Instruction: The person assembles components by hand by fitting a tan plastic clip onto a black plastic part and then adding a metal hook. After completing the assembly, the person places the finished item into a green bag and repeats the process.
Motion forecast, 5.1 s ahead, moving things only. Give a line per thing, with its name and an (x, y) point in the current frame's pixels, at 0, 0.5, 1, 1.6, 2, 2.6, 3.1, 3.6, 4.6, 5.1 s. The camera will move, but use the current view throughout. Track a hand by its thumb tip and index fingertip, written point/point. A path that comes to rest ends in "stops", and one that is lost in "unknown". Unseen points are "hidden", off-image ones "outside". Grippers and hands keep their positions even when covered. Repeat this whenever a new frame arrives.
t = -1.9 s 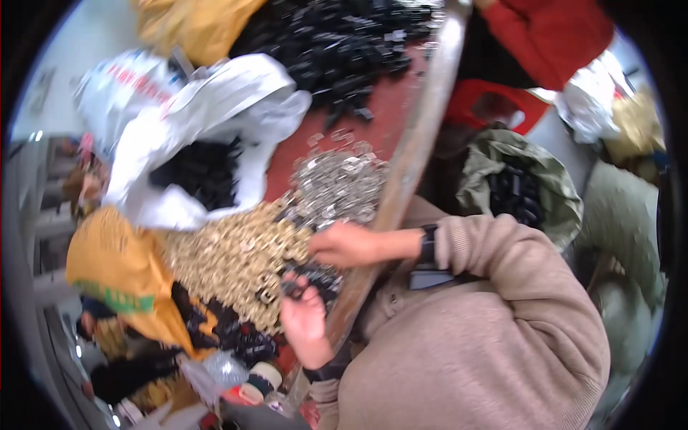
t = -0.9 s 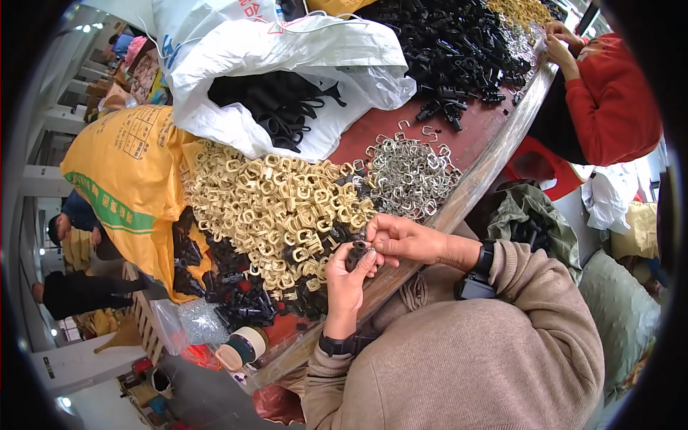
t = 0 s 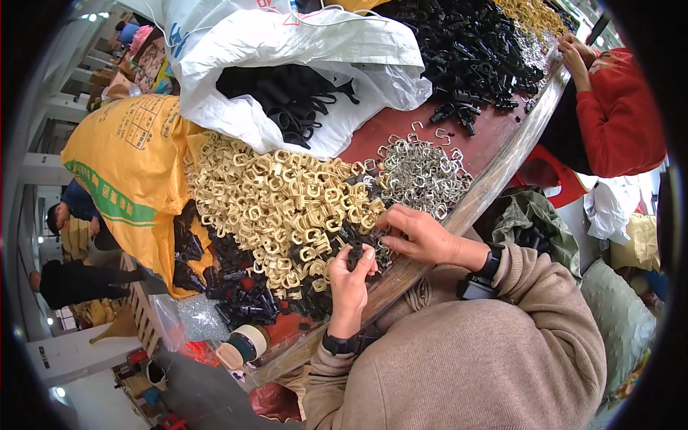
black plastic part: (356, 255) (365, 255) (380, 249) (389, 250) (394, 244) (391, 240) (392, 238) (390, 236) (397, 240) (397, 240)
left hand: (370, 249)/(369, 248) (374, 248)/(375, 249) (370, 251)/(383, 237) (387, 257)/(395, 242) (387, 254)/(396, 240) (381, 250)/(392, 238) (382, 248)/(392, 236) (378, 246)/(389, 233) (388, 248)/(396, 235) (390, 252)/(396, 242)
right hand: (388, 239)/(387, 227) (392, 255)/(390, 248) (398, 257)/(396, 249) (404, 265)/(403, 256) (427, 218)/(427, 208) (429, 195)/(429, 187) (428, 199)/(430, 192) (420, 210)/(421, 214) (413, 241)/(419, 237) (409, 249)/(414, 244)

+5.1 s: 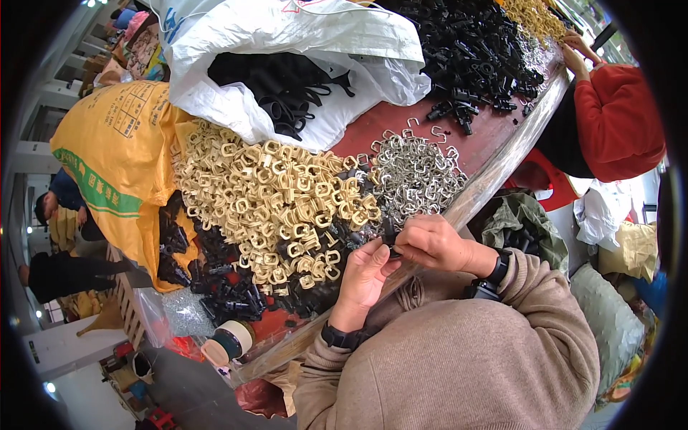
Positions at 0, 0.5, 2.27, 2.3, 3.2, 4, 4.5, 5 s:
black plastic part: (389, 239) (392, 241) (412, 228) (412, 227) (406, 222) (412, 221) stops
green woven bag: (523, 229) (523, 229) (528, 257) (527, 256) (527, 256) (511, 258) (532, 257) (550, 254)
left hand: (381, 250)/(388, 241) (385, 251)/(394, 241) (411, 234)/(411, 225) (411, 234)/(411, 225) (404, 227)/(406, 218) (411, 228)/(412, 217) stops
right hand: (401, 248)/(407, 243) (414, 249)/(424, 243) (529, 242)/(535, 227) (528, 242)/(534, 227) (509, 277)/(512, 276) (497, 281)/(502, 267) (473, 241)/(479, 231) (502, 254)/(502, 248)

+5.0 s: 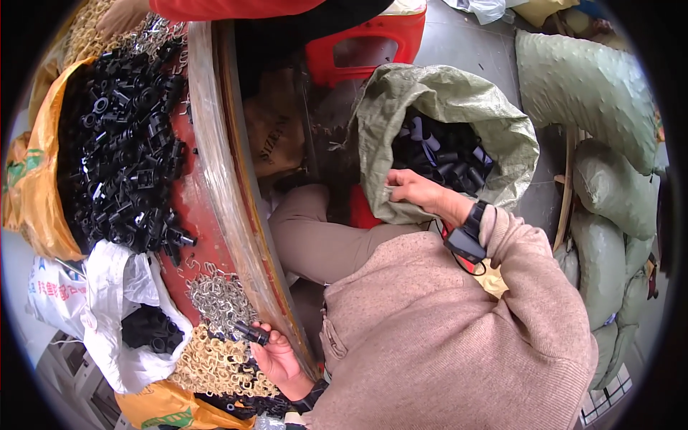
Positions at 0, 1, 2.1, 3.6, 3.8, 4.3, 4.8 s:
black plastic part: (253, 333) (252, 332) (259, 340) (291, 374) (294, 374) (295, 380) (274, 363)
green woven bag: (444, 143) (431, 125) (447, 128) (441, 91) (429, 95) (401, 72) (401, 72)
left hand: (253, 346)/(253, 323) (254, 345)/(253, 321) (259, 353)/(257, 330) (296, 385)/(292, 368) (299, 385)/(297, 368) (300, 387)/(296, 376) (279, 370)/(277, 360)
right hand: (391, 197)/(386, 191) (540, 136)/(542, 131) (469, 143)/(452, 119) (417, 171)/(413, 166) (379, 180)/(375, 176) (277, 346)/(270, 350) (238, 303)/(229, 305)

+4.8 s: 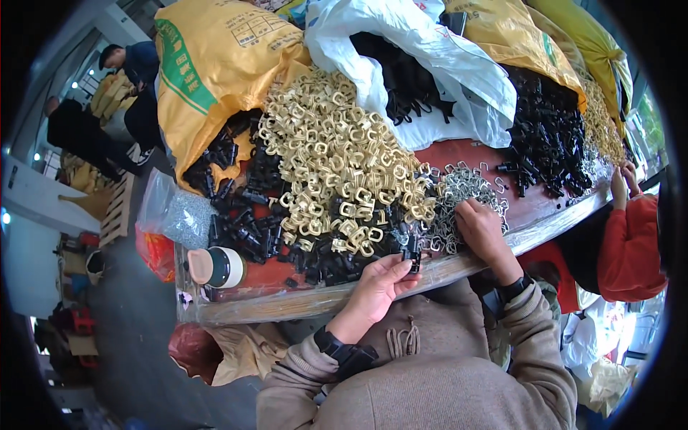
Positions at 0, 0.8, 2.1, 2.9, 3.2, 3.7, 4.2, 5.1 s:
black plastic part: (412, 256) (403, 228) (396, 248) (385, 232) (388, 215) (394, 181) (424, 176) (443, 178)
tan plastic clip: hidden (418, 233) (395, 257) (386, 243) (389, 223) (394, 186) (424, 184) (440, 187)
left hand: (402, 262)/(410, 259) (400, 244)/(405, 234) (391, 258)/(401, 255) (379, 246)/(388, 239) (381, 225)/(390, 219) (386, 188)/(395, 183) (419, 187)/(425, 182) (435, 194)/(439, 185)
right hand: (461, 219)/(461, 209) (423, 224)/(422, 235) (440, 236)/(443, 230) (429, 177)/(429, 170) (430, 176)/(429, 170) (426, 183)/(424, 179) (448, 171)/(441, 174) (459, 191)/(454, 171)

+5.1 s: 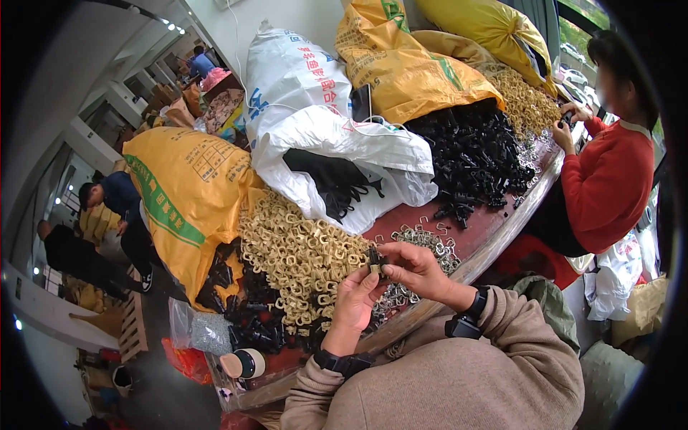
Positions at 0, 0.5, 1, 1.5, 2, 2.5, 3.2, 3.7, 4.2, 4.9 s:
black plastic part: (375, 261) (373, 281) (325, 283) (308, 291) (309, 286) (303, 291) (301, 295) stops
tan plastic clip: (375, 269) (348, 280) (325, 288) (308, 295) (310, 289) (304, 295) (302, 299) stops
smartphone: (361, 103) (361, 103) (361, 103) (356, 106) (356, 90) (330, 101) (329, 103) (327, 102) (326, 103) (336, 98)
left hand: (373, 274)/(377, 264) (365, 277)/(376, 276) (314, 287)/(328, 284) (298, 295)/(308, 292) (300, 291)/(310, 301) (294, 298)/(301, 298) (293, 303)/(299, 297) stops
right hand: (387, 268)/(381, 254) (376, 281)/(376, 269) (366, 119)/(372, 119) (357, 118)/(367, 115) (362, 94)/(366, 94) (334, 116)/(348, 106) (326, 127)/(347, 101) (323, 125)/(347, 100) (325, 125)/(345, 99) (330, 122)/(356, 96)

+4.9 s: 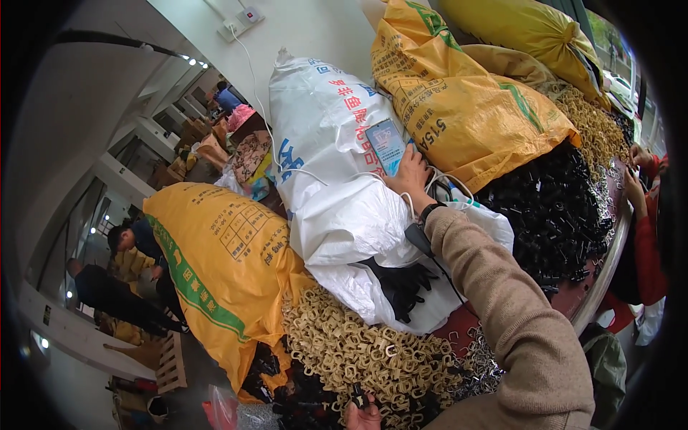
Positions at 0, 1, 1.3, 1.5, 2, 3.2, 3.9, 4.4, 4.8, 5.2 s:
black plastic part: (359, 397) (356, 396) (357, 395) (355, 395) (357, 395) (359, 394) (363, 391) (402, 401) (429, 411) (441, 411)
tan plastic clip: (360, 401) (357, 400) (358, 399) (356, 400) (358, 399) (360, 399) (365, 394) (402, 406) (428, 418) (438, 417)
smartphone: (388, 147) (395, 150) (398, 152) (398, 153) (398, 154) (400, 155) stops
left hand: (350, 405)/(359, 399) (345, 405)/(356, 401) (346, 404)/(356, 397) (346, 405)/(354, 396) (347, 404)/(356, 397) (347, 403)/(357, 398) (352, 398)/(360, 389) (392, 410)/(401, 400) (420, 421)/(429, 410) (432, 421)/(440, 408)
right hand: (384, 177)/(412, 142) (386, 182)/(417, 153) (402, 183)/(415, 158) (410, 185)/(418, 168) (424, 170)/(423, 167) (411, 184)/(423, 167) (428, 172)/(431, 164) (479, 355)/(469, 345) (480, 376)/(477, 366) (477, 368)/(474, 357)

